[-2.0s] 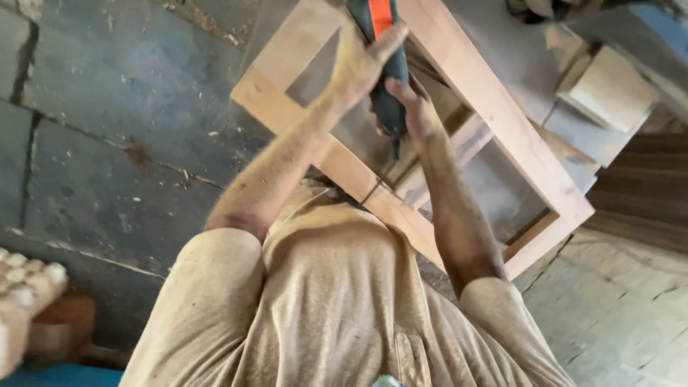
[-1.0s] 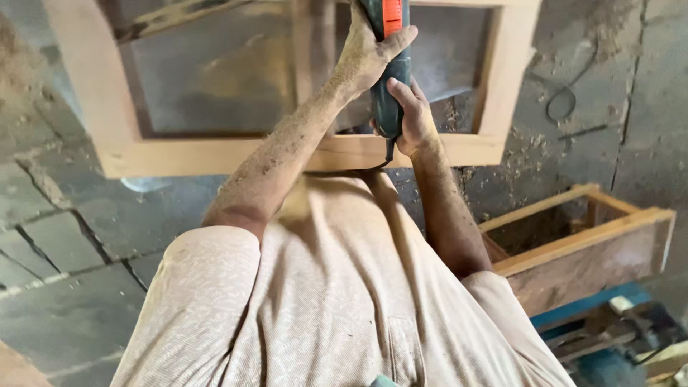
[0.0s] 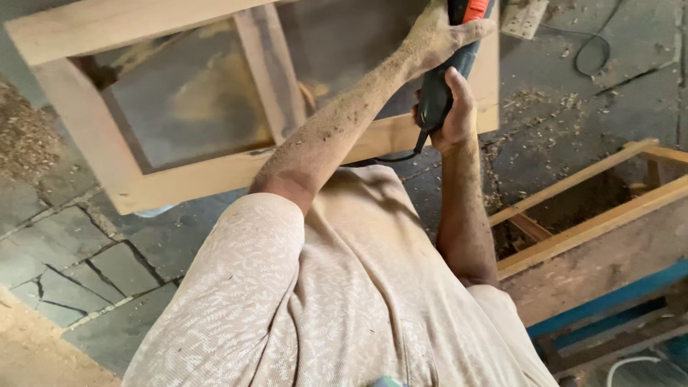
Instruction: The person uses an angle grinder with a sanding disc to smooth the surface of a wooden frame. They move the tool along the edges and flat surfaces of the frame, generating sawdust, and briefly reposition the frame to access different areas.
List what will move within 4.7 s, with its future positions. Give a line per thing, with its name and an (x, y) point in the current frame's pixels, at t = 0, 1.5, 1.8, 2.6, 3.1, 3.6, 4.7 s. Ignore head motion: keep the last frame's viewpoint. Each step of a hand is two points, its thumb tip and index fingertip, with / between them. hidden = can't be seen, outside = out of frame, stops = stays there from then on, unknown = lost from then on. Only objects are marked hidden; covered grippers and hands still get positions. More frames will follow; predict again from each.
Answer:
angle grinder with orange switch: (462, 32) (383, 134) (401, 163) (384, 125) (392, 125) (417, 165) (402, 89)
left hand: (491, 26)/(477, 9) (402, 140)/(368, 97) (421, 171)/(386, 130) (405, 131)/(374, 88) (412, 131)/(373, 86) (437, 179)/(403, 133) (424, 91)/(391, 58)
right hand: (455, 69)/(433, 73) (390, 177)/(379, 170) (405, 207)/(394, 195) (387, 168)/(379, 157) (396, 170)/(386, 166) (417, 210)/(408, 197) (402, 134)/(396, 130)

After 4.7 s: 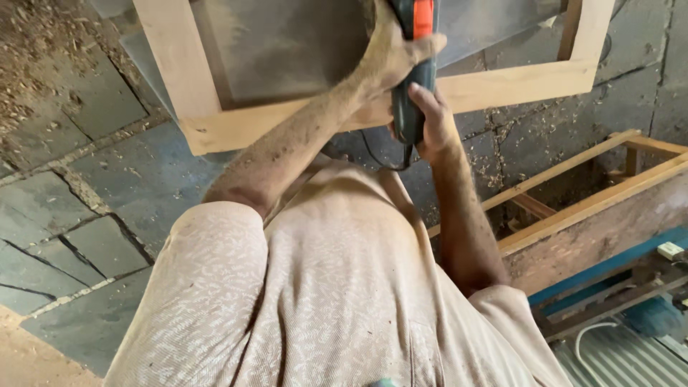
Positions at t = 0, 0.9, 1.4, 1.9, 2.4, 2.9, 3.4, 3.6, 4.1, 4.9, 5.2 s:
angle grinder with orange switch: (417, 34) (472, 138) (440, 118) (441, 120) (456, 123) (455, 124) (447, 123) (484, 114) (514, 98) (557, 64) (537, 21)
two-panel wooden frame: (365, 27) (365, 27) (365, 27) (365, 27) (365, 27) (365, 27) (365, 27) (365, 27) (365, 27) outside outside
left hand: (442, 36)/outside (493, 153)/(466, 97) (464, 128)/(427, 77) (464, 131)/(429, 84) (478, 138)/(441, 85) (474, 138)/(441, 91) (470, 134)/(435, 88) (504, 127)/(472, 73) (536, 116)/(489, 56) (367, 44)/outside (369, 5)/outside
right hand: (414, 85)/(406, 82) (457, 185)/(447, 168) (435, 166)/(429, 144) (438, 168)/(432, 154) (452, 171)/(445, 152) (452, 173)/(442, 156) (448, 170)/(440, 153) (467, 167)/(458, 152) (488, 154)/(478, 137) (535, 120)/(527, 102) (525, 90)/(514, 68)

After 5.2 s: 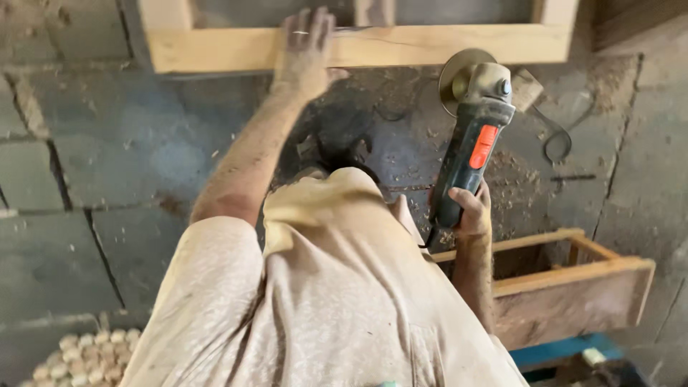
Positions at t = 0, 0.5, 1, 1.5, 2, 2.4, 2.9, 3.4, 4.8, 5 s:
angle grinder with orange switch: (475, 143) (297, 121) (281, 124) (393, 137) (544, 106) (600, 96) (590, 91) (530, 89) (215, 85) (277, 93)
two-panel wooden frame: (371, 22) outside stops
left hand: (347, 78)/(331, 15) (315, 130)/(285, 108) (298, 128)/(268, 105) (422, 150)/(383, 117) (578, 124)/(532, 84) (626, 110)/(586, 69) (617, 105)/(577, 66) (555, 105)/(513, 68) (227, 79)/(195, 65) (299, 95)/(264, 77)
right hand: (455, 196)/(452, 174) (310, 180)/(312, 137) (301, 166)/(302, 146) (406, 188)/(407, 164) (529, 155)/(517, 138) (586, 136)/(559, 130) (576, 130)/(543, 130) (519, 134)/(497, 132) (240, 128)/(246, 108) (301, 144)/(306, 120)

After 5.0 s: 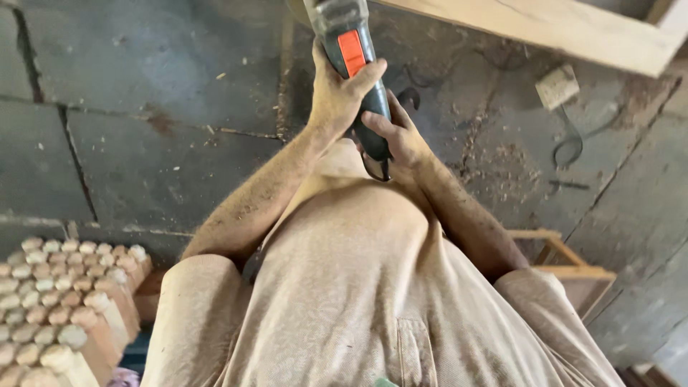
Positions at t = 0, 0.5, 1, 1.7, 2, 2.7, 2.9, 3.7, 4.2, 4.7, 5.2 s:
angle grinder with orange switch: (350, 56) (473, 109) (594, 110) (643, 31) (661, 5) (639, 22) (626, 36) (580, 105) (598, 95) (653, 37) (633, 67)
left hand: (379, 65)/(336, 33) (499, 132)/(467, 87) (612, 129)/(591, 86) (655, 51)/(639, 10) (681, 10)/outside (650, 35)/outside (637, 53)/(623, 9) (590, 130)/(578, 85) (621, 119)/(600, 73) (663, 53)/(655, 2) (649, 87)/(638, 34)
right hand: (366, 119)/(367, 91) (464, 163)/(459, 142) (568, 146)/(561, 130) (611, 74)/(603, 58) (643, 33)/(625, 23) (611, 60)/(597, 48) (599, 76)/(586, 65) (553, 150)/(550, 130) (564, 143)/(559, 123) (632, 74)/(619, 58) (595, 113)/(588, 97)

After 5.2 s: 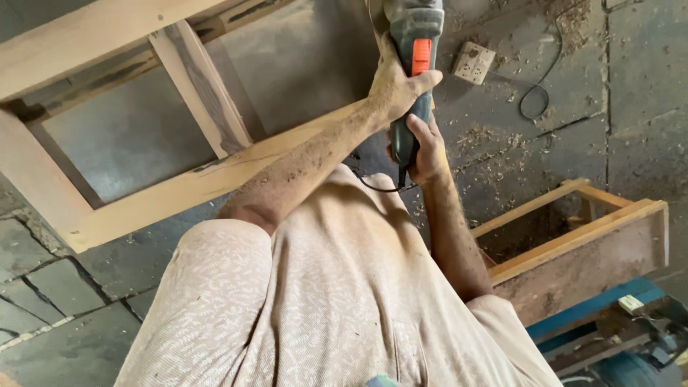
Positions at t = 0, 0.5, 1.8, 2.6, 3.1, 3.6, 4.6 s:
angle grinder with orange switch: (416, 62) (432, 124) (392, 19) (213, 66) (368, 51) (400, 94) (331, 175)
left hand: (435, 75)/(401, 33) (451, 144)/(415, 100) (414, 25)/outside (227, 66)/(199, 43) (387, 29)/(383, 24) (420, 105)/(367, 49) (352, 186)/(315, 148)
right hand: (413, 120)/(410, 101) (425, 180)/(421, 159) (382, 77)/(378, 65) (231, 123)/(240, 102) (358, 78)/(356, 70) (390, 149)/(390, 130) (343, 229)/(345, 200)

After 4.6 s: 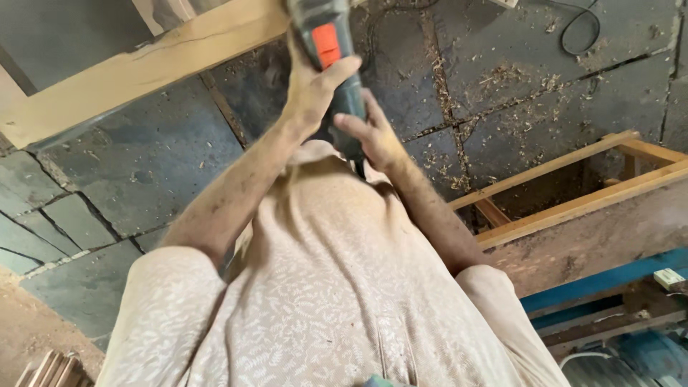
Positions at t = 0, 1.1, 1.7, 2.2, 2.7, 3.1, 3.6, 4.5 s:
angle grinder with orange switch: (328, 52) (425, 7) (327, 23) (189, 60) (328, 41) outside (373, 17) (257, 33)
left hand: (351, 61)/(311, 15) (439, 17)/outside (343, 30)/outside (200, 56)/(156, 37) (346, 55)/(302, 13) (482, 11)/outside (390, 23)/outside (271, 39)/(222, 4)
right hand: (339, 120)/(343, 94) (421, 70)/(405, 69) (343, 83)/(338, 78) (222, 109)/(228, 87) (346, 103)/(346, 83) (452, 60)/(432, 59) (376, 77)/(372, 65) (274, 87)/(277, 79)

